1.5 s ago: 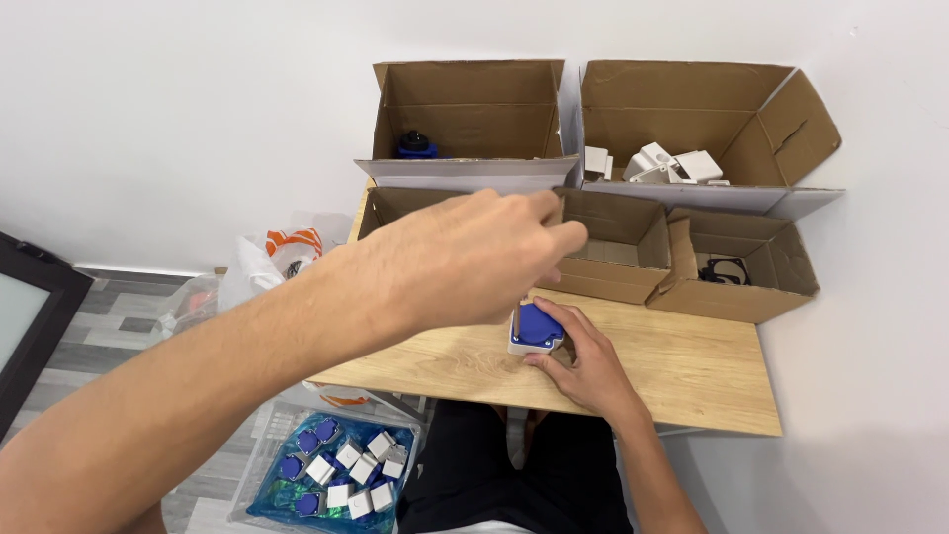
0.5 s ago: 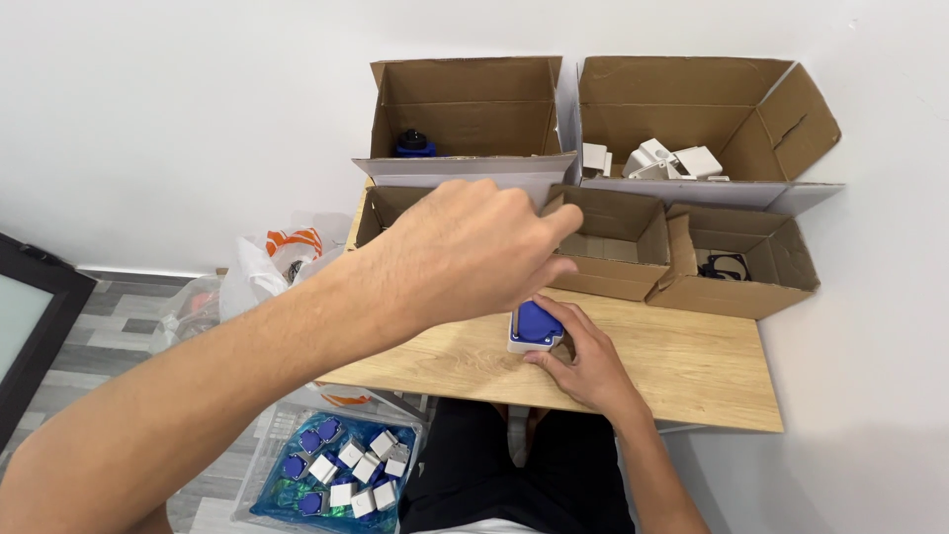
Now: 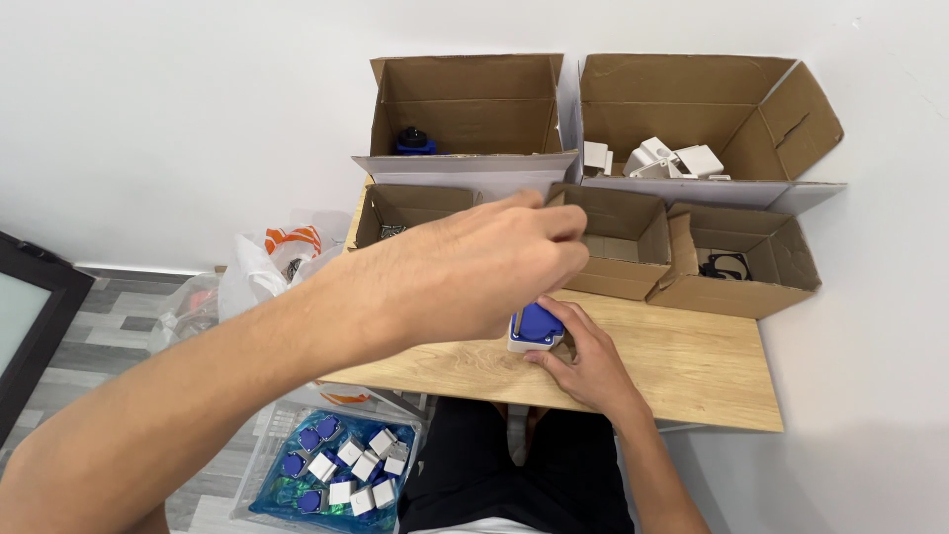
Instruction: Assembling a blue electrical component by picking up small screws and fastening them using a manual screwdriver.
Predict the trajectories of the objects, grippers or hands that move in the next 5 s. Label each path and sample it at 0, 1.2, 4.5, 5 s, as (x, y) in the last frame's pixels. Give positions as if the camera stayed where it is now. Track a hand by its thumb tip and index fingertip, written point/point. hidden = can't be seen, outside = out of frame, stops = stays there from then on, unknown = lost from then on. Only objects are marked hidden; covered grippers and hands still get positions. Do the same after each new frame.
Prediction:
orange-handled screwdriver: (519, 316) (542, 252) (423, 339) (377, 325)
left hand: (491, 266)/(526, 290) (596, 278)/(522, 250) (461, 315)/(442, 347) (392, 318)/(375, 310)

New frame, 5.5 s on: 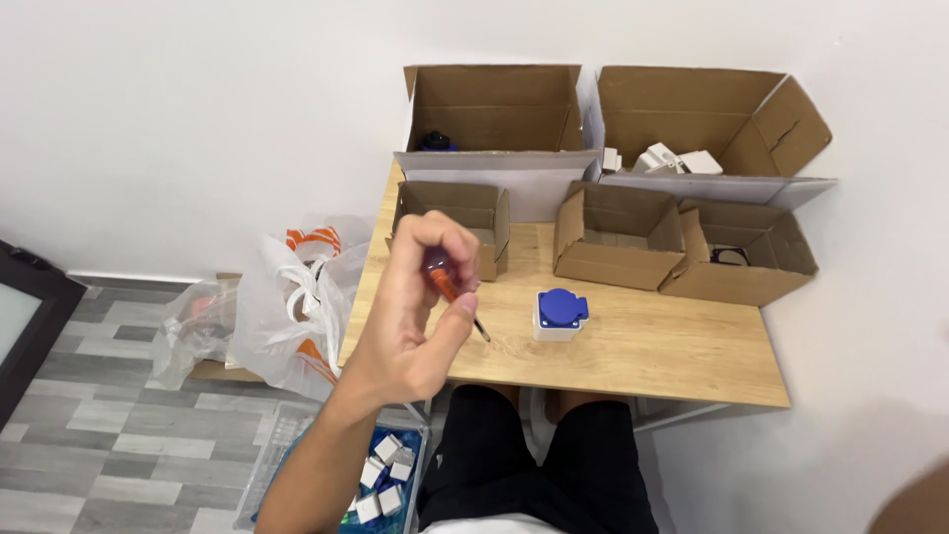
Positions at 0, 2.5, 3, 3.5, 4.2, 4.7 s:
orange-handled screwdriver: (452, 291) hidden hidden (565, 449) (571, 453) (572, 414)
small silver screw: hidden hidden (458, 282) (473, 299) (492, 320) (495, 321)
left hand: (466, 293)/(461, 263) (471, 215)/(488, 204) (460, 290)/(461, 281) (480, 315)/(485, 314) (489, 317)/(498, 318) (492, 320)/(501, 323)

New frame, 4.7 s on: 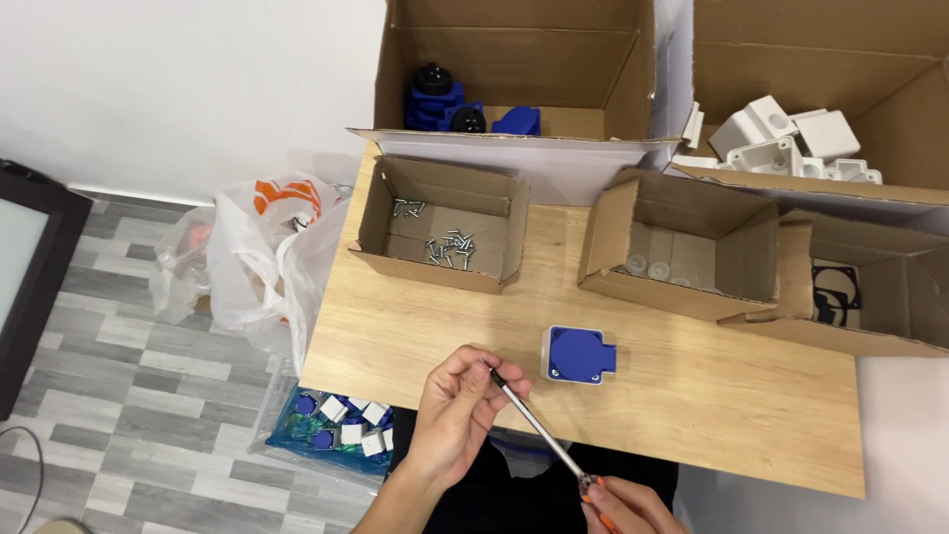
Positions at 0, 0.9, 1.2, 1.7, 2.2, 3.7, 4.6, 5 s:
orange-handled screwdriver: (577, 472) (829, 488) (832, 402) (782, 352) (722, 342) (706, 325) (711, 331) (731, 355)
small silver screw: (489, 366) (571, 380) (611, 342) (620, 348) (629, 360) hidden hidden hidden
left hand: (485, 367)/(497, 369) (551, 392)/(544, 345) (621, 403)/(596, 320) (623, 404)/(597, 345) stops
right hand: (581, 516)/(586, 480) outside/(939, 508) outside (853, 391)/outside (787, 364)/(797, 269) (670, 326)/(708, 236) (662, 347)/(696, 255) (752, 357)/(728, 291)

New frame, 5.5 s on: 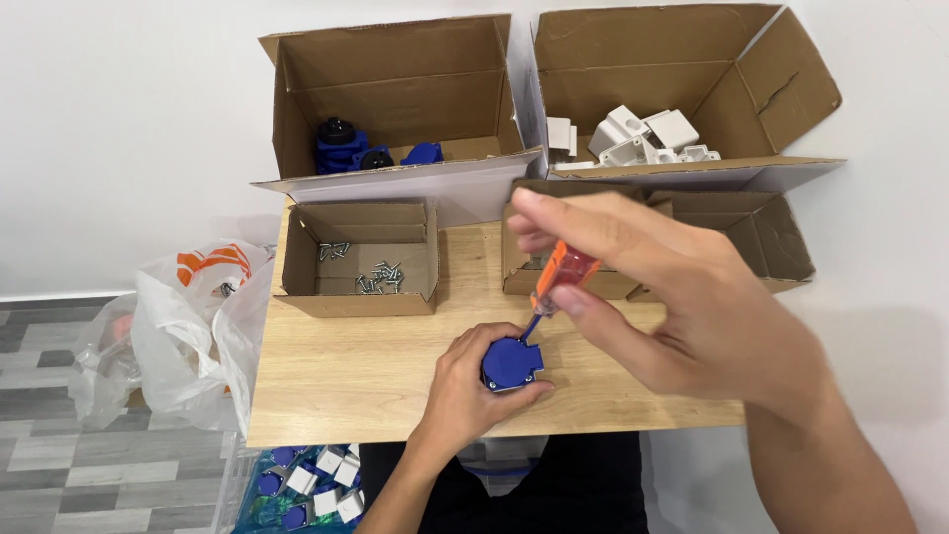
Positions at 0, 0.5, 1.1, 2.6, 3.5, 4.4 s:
orange-handled screwdriver: (555, 283) (544, 298) (553, 294) (563, 310) (552, 301) (555, 304)
right hand: (559, 291)/(525, 207) (528, 317)/(524, 263) (561, 301)/(546, 237) (546, 332)/(547, 254) (543, 322)/(532, 260) (556, 318)/(532, 240)

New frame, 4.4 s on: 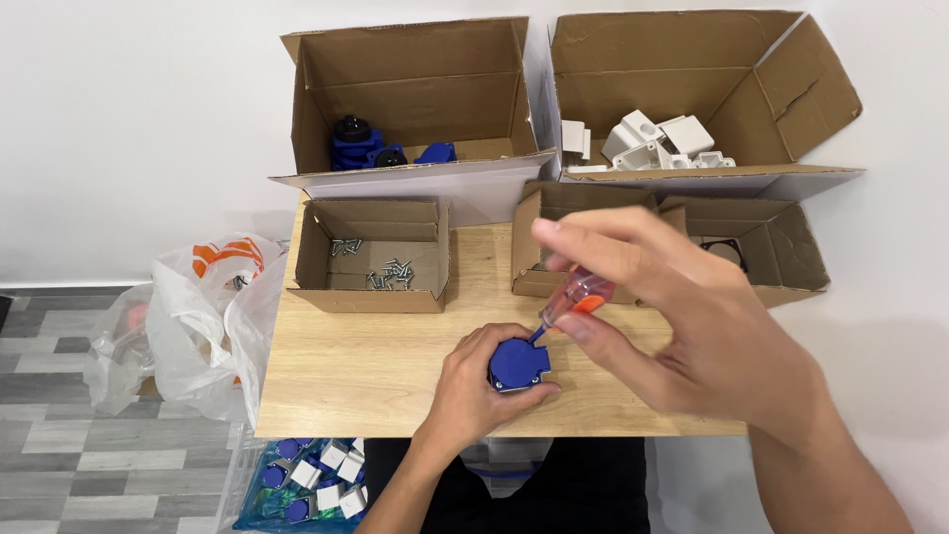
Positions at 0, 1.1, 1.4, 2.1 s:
right hand: (567, 317)/(545, 238) (555, 309)/(542, 242) (531, 301)/(554, 242) (560, 329)/(588, 262)

